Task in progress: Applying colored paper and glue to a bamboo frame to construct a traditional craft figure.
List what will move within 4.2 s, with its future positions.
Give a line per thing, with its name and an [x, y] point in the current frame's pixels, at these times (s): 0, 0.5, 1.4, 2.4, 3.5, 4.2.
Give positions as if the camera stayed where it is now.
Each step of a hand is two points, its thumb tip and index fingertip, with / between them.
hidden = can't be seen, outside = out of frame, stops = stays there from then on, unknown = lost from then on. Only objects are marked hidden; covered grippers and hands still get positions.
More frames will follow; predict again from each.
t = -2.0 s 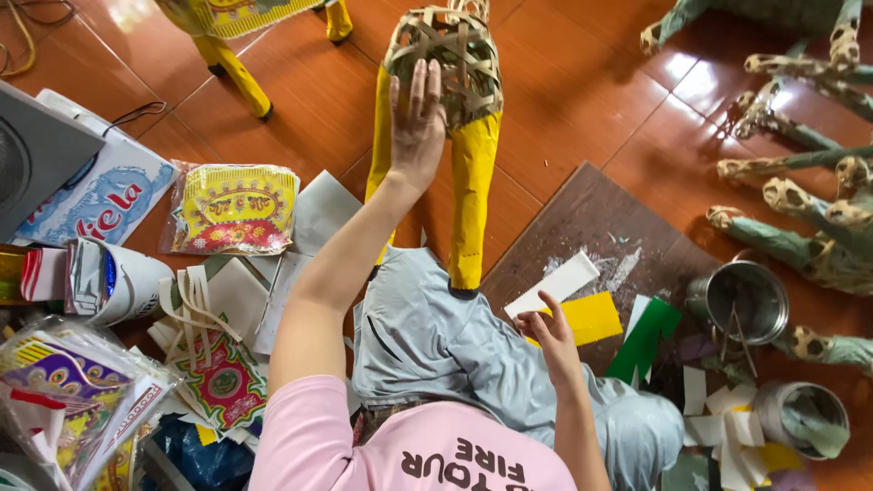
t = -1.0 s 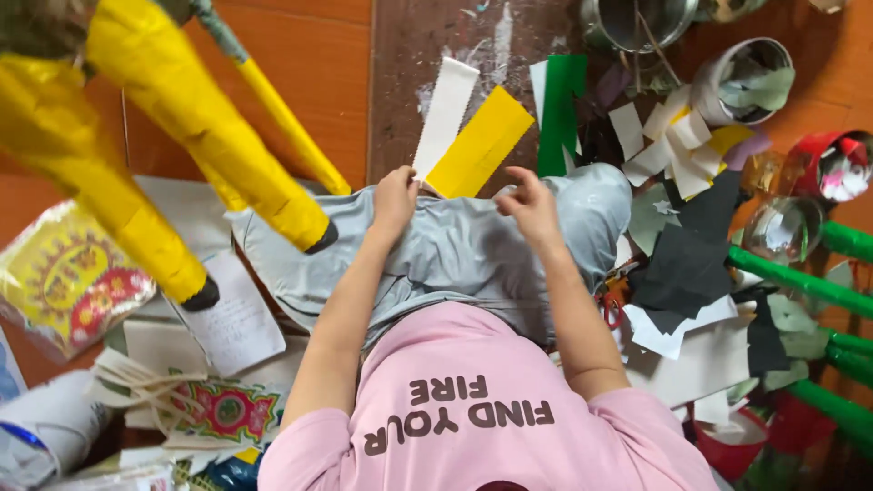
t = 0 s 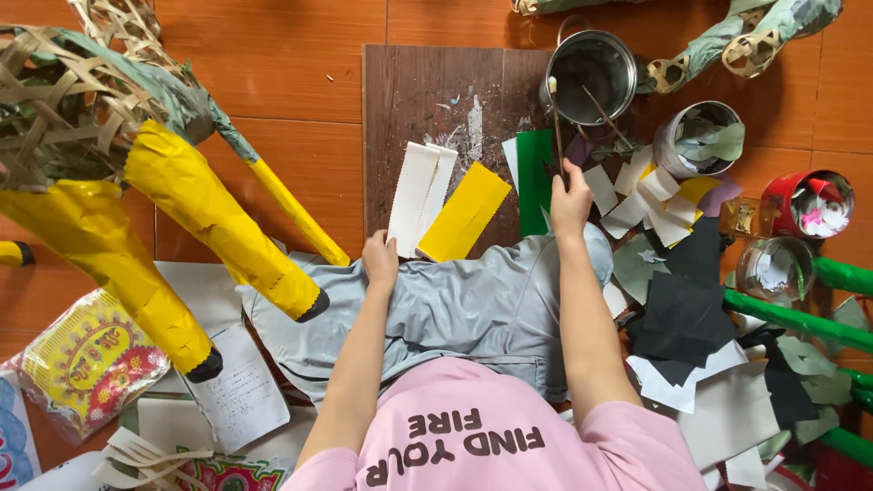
yellow paper strip with white back: [411, 199] [396, 198] [412, 211] [419, 240] [364, 144] [221, 67]
thin glue stick with pale tip: [558, 130] [519, 120] [438, 263] [411, 220] [554, 99] [554, 99]
left hand: [394, 236]/[386, 230] [393, 246]/[391, 237] [389, 233]/[412, 235] [407, 267]/[422, 264] [346, 215]/[332, 188] [143, 132]/[171, 116]
right hand: [558, 174]/[567, 157] [537, 167]/[525, 160] [467, 292]/[455, 278] [444, 248]/[429, 232] [338, 196]/[334, 189] [189, 85]/[183, 80]

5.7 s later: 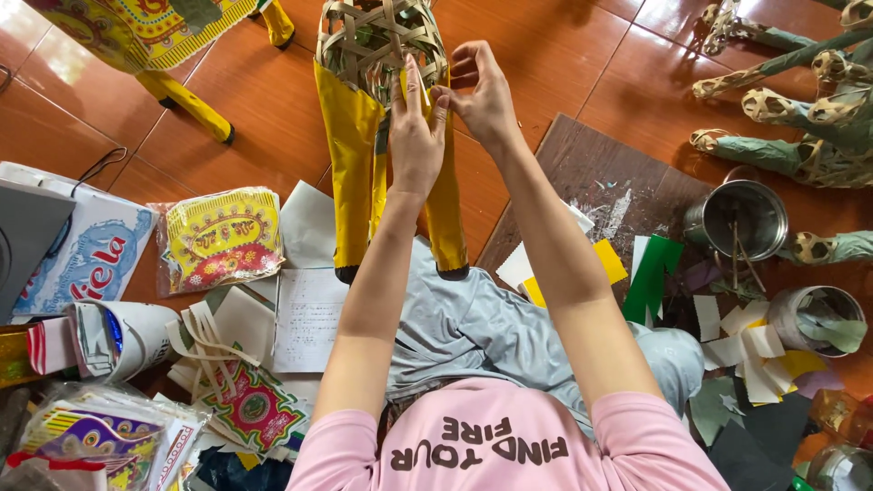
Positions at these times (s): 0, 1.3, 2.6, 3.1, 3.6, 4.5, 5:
yellow paper strip with white back: [439, 104] [428, 103] [411, 85] [402, 77] stops
yellow paper strip with white back: [554, 221] [554, 221] [554, 221] [554, 221] [554, 228] [548, 237] [547, 243]
thin glue stick with pale tip: [735, 252] [735, 252] [735, 252] [735, 252] [735, 252] [735, 252] [701, 233]
long wooden glue stick: [749, 266] [749, 266] [749, 266] [749, 266] [749, 266] [730, 243] [728, 257]
left hand: [449, 97]/[407, 55] [453, 124]/[392, 75] [451, 210]/[441, 188] [460, 255]/[462, 258] [500, 272]/[490, 258] [493, 279]/[500, 269] [490, 281]/[495, 272]
right hand: [430, 88]/[451, 59] [441, 97]/[450, 102] [412, 49]/[450, 7] [547, 258]/[563, 244] [673, 291]/[688, 277] [724, 273]/[736, 261] [635, 261]/[639, 257]

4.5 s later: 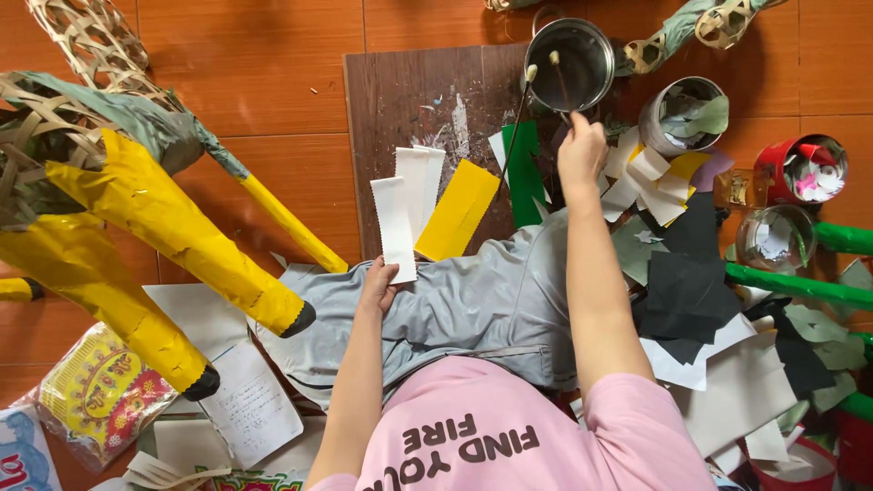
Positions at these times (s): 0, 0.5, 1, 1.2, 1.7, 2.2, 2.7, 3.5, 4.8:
yellow paper strip with white back: [393, 229] [400, 232] [400, 238] [400, 235] [394, 240] [362, 245] [356, 246] [363, 240] [323, 245]
thin glue stick with pale tip: [518, 120] [524, 117] [536, 110] [529, 105] [500, 114] [410, 219] [401, 257] [402, 222] [526, 121]
left hand: [399, 266]/[400, 250] [399, 268]/[398, 255] [398, 271]/[400, 254] [399, 270]/[400, 255] [399, 274]/[399, 255] [402, 268]/[403, 252] [414, 272]/[415, 261] [401, 265]/[415, 260] [354, 204]/[366, 188]
right hand: [572, 127]/[575, 109] [499, 166]/[501, 158] [529, 143]/[536, 124] [514, 146]/[526, 126] [503, 150]/[497, 145] [460, 230]/[449, 219] [449, 275]/[436, 263] [446, 249]/[429, 234] [542, 156]/[541, 134]

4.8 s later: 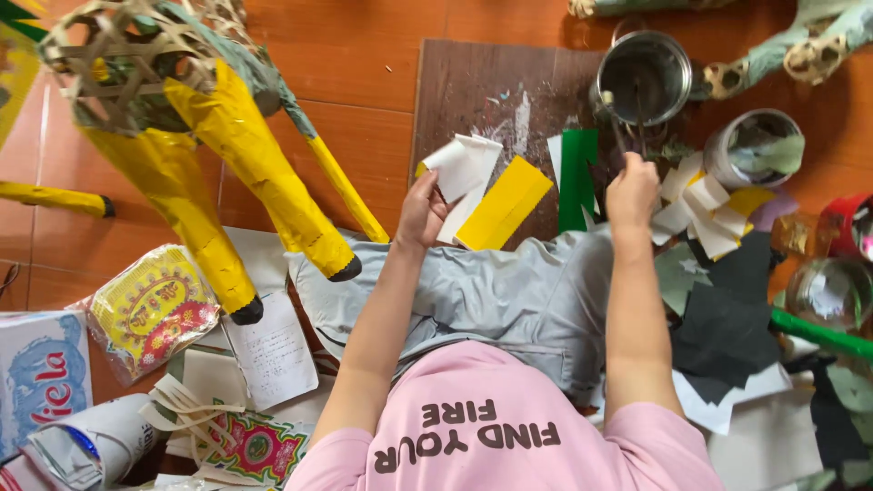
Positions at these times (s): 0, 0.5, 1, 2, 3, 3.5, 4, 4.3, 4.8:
yellow paper strip with white back: [447, 166] [447, 180] [311, 193] [189, 118] [189, 116] [188, 119] [153, 95] stops
yellow paper strip with white back: [475, 177] [475, 177] [475, 177] [475, 177] [475, 177] [475, 177] [475, 177] [475, 177] [456, 181]
thin glue stick with pale tip: [617, 132] [619, 121] [619, 121] [619, 121] [619, 121] [619, 121] [619, 121] [619, 121] [649, 106]
left hand: [433, 170]/[448, 159] [427, 190]/[411, 164] [244, 226]/[233, 221] [126, 158]/[147, 163] [101, 137]/[156, 110] [107, 141]/[156, 117] [98, 158]/[116, 159] [420, 228]/[415, 219] [444, 219]/[430, 206]
right hand: [620, 171]/[625, 150] [472, 181]/[469, 170] [392, 178]/[382, 162] [273, 64]/[275, 88] [259, 79]/[231, 107] [253, 92]/[242, 51] [332, 152]/[332, 116] [404, 246]/[396, 220] [632, 128]/[632, 123]

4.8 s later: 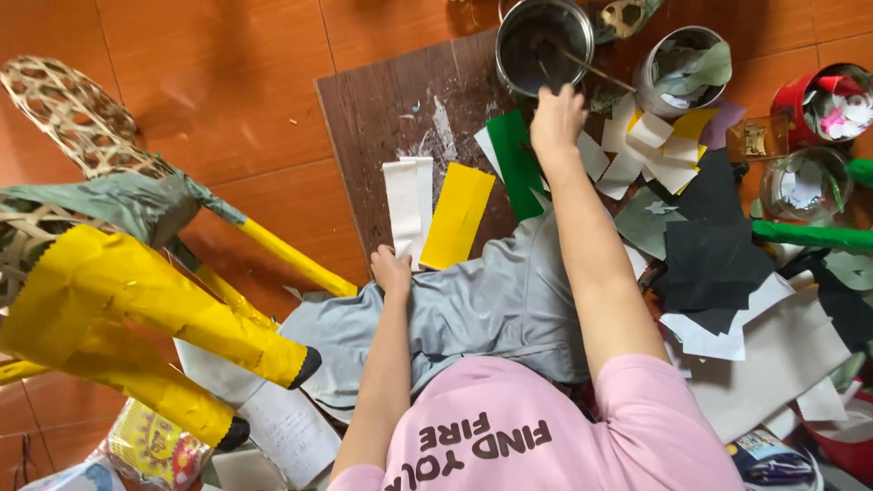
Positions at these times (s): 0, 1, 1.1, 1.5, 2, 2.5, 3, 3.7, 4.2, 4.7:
yellow paper strip with white back: [404, 211] [395, 231] [392, 233] [391, 240] [386, 238] [400, 249] [398, 254] [346, 254] [117, 332] outside
thin glue stick with pale tip: [546, 75] [463, 145] [432, 192] [375, 220] [430, 295] [408, 245] hidden hidden hidden hidden
left hand: [408, 255]/[390, 249] [409, 262]/[409, 250] [408, 264]/[408, 250] [408, 271]/[411, 261] [393, 267]/[407, 258] [403, 279]/[421, 272] [402, 281]/[423, 271] [341, 269]/[319, 251] [62, 417]/[43, 428] outside
right hand: [540, 102]/[538, 96] [493, 166]/[481, 165] [462, 208]/[450, 197] [417, 240]/[399, 229] [475, 317]/[456, 302] [452, 268]/[435, 253] [473, 200]/[463, 188] [369, 241]/[363, 239] [209, 236]/[202, 228] [50, 219]/[83, 238]

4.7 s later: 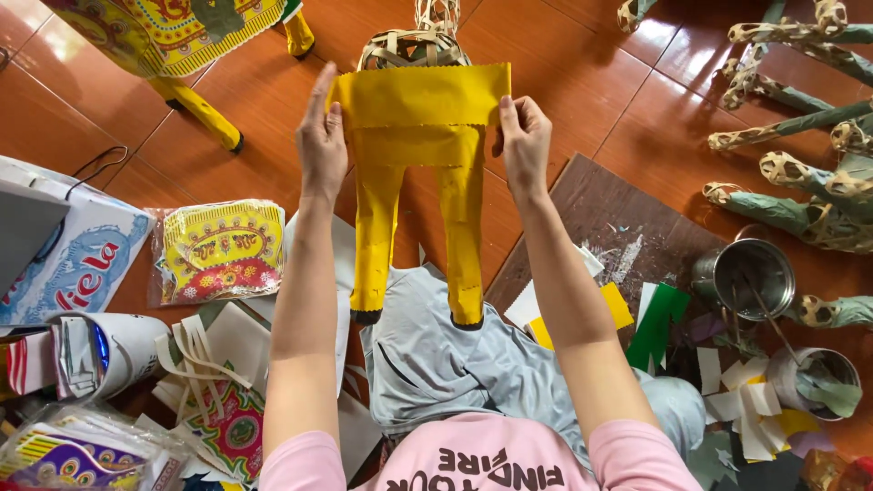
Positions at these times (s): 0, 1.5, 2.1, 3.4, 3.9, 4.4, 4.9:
yellow paper strip with white back: [420, 97] [421, 106] [452, 93] stops
yellow paper strip with white back: [572, 274] [572, 274] [572, 274] [547, 284] [540, 286] [536, 288] [536, 295]
thin glue stick with pale tip: hidden hidden hidden [641, 279] [576, 279] [567, 364] [565, 278]
left hand: [335, 103]/[326, 62] [360, 133]/[353, 102] [438, 325]/[446, 326] [534, 315]/[540, 307] [526, 317]/[533, 319] [519, 314]/[529, 319] [516, 321]/[527, 327]
right hand: [508, 95]/[500, 120] [489, 134]/[495, 104] [621, 306]/[631, 293] [654, 326]/[643, 316] [587, 322]/[582, 301] [588, 412]/[580, 390] [571, 321]/[571, 300]

